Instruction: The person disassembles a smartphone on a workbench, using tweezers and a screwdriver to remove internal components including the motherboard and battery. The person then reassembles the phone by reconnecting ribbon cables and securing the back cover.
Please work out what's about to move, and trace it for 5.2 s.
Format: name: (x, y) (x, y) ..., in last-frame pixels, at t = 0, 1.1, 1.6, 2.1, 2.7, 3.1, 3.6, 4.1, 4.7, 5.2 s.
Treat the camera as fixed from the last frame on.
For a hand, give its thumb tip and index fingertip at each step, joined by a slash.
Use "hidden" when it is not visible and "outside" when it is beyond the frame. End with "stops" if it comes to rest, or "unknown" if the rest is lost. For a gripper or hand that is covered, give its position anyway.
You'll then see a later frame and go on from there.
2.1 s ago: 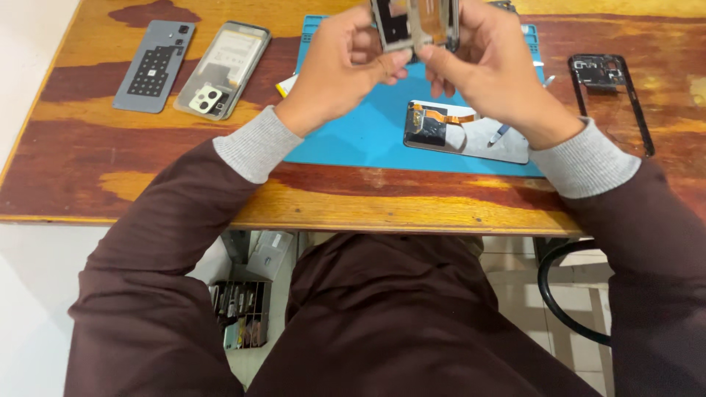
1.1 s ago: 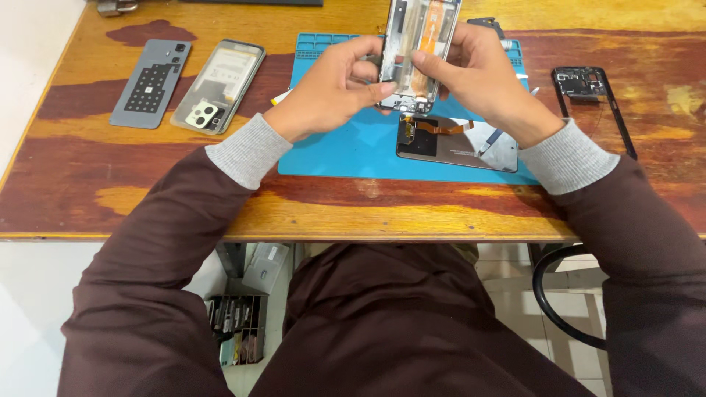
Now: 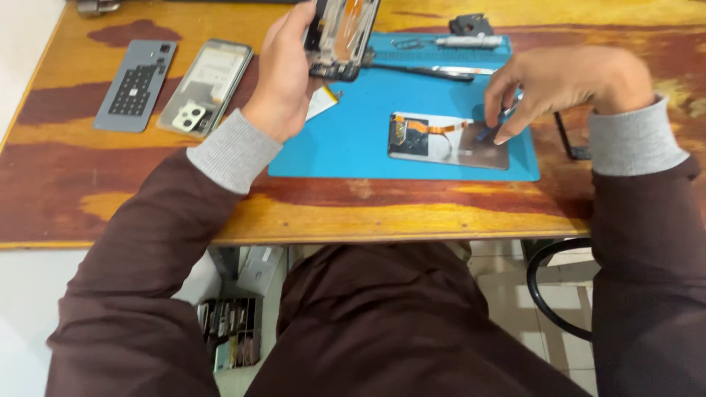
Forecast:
phone midframe with motherboard: (344, 31) (309, 30) (334, 42) (372, 62) (374, 69) (378, 70) (377, 66) (372, 59) (374, 60) (408, 62)
phone display panel with orange ribbon cable: (448, 141) (451, 135) (448, 139) (448, 131) (447, 91) (443, 94) (428, 74) (434, 71) (428, 70) (434, 64)
blue-handled craft knife: (503, 115) (468, 88) stops
left hand: (305, 3)/(332, 12) outside (307, 2)/(383, 14) (388, 101)/(399, 41) (384, 103)/(395, 44) (384, 111)/(401, 55) (382, 107)/(402, 50) (375, 95)/(398, 30) (390, 100)/(393, 19) (426, 140)/(401, 26)
right hand: (490, 142)/(498, 127) (465, 162)/(461, 107) (468, 164)/(465, 111) (471, 163)/(459, 98) (453, 123)/(447, 49) (441, 132)/(437, 29) (420, 100)/outside (424, 86)/outside (418, 96)/outside (426, 94)/outside

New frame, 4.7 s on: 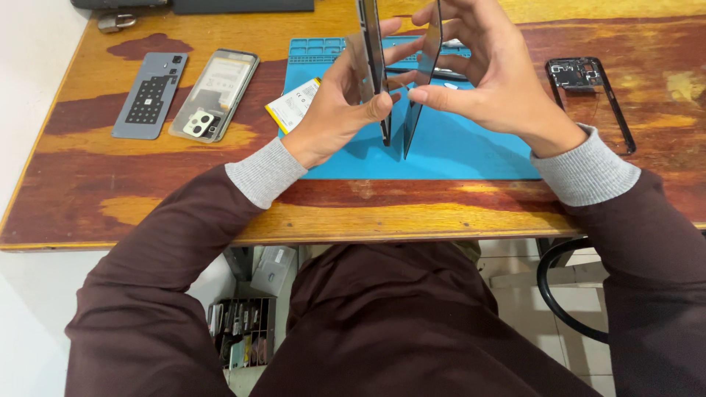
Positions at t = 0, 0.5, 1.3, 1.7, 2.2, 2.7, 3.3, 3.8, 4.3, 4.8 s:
phone midframe with motherboard: (373, 66) (407, 67) (411, 76) (412, 75) (412, 76) (409, 77) (383, 66) (407, 58) (437, 62) (414, 140)
phone display panel with orange ribbon cable: (422, 75) (429, 69) hidden hidden hidden hidden hidden (365, 78) (307, 105) (305, 115)
left hand: (388, 105)/(392, 25) (426, 142)/(400, 32) (403, 93)/(398, 55) (394, 97)/(392, 71) (398, 79)/(385, 75) (402, 78)/(388, 69) (382, 59)/(373, 35) (373, 53)/(362, 20) (321, 47)/(306, 32) (331, 71)/(309, 55)
right hand: (417, 100)/(430, 0) (424, 98)/outside (447, 43)/(435, 8) (452, 38)/(447, 4) (445, 43)/(440, 13) (443, 49)/(443, 13) (387, 138)/(392, 41) (407, 107)/(412, 27) (473, 65)/(429, 45) (427, 115)/(424, 108)

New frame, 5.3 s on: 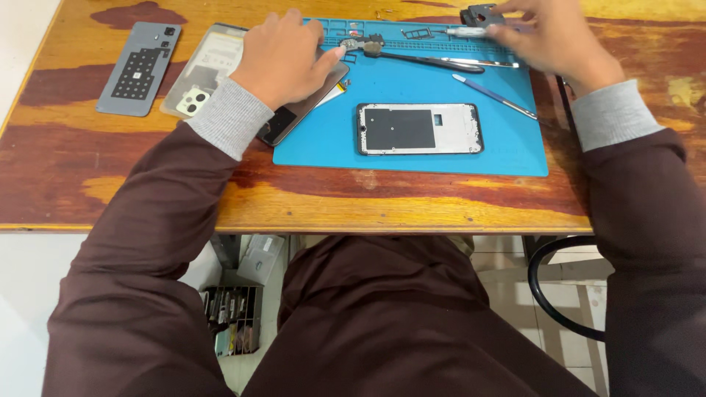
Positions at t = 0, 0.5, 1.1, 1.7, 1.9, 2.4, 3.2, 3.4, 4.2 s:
phone display panel with orange ribbon cable: (302, 105) (276, 129) stops
silver precision screwdriver: (477, 32) (485, 22) (413, 86) (401, 108) (404, 105) (412, 108) (416, 96) (423, 91) (446, 77)
left hand: (340, 54)/(313, 40) (375, 169)/(374, 100) (354, 167)/(354, 97) (352, 162)/(350, 99) stops
right hand: (494, 30)/(499, 12) (482, 38)/(485, 24) (420, 92)/(403, 78) (403, 116)/(386, 99) (402, 114)/(386, 99) (403, 117)/(387, 100) (396, 107)/(392, 95) (401, 102)/(398, 93) (423, 84)/(423, 82)

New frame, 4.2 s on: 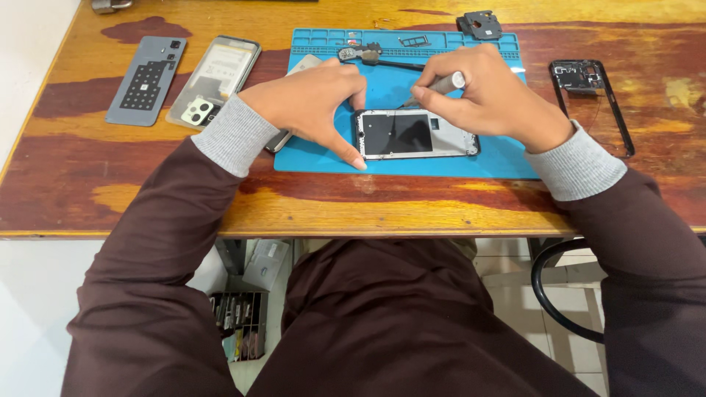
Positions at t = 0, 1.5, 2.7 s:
silver precision screwdriver: (436, 89) (468, 74) (479, 68)
right hand: (418, 95)/(419, 93) (461, 78)/(456, 82) (478, 75)/(476, 79)

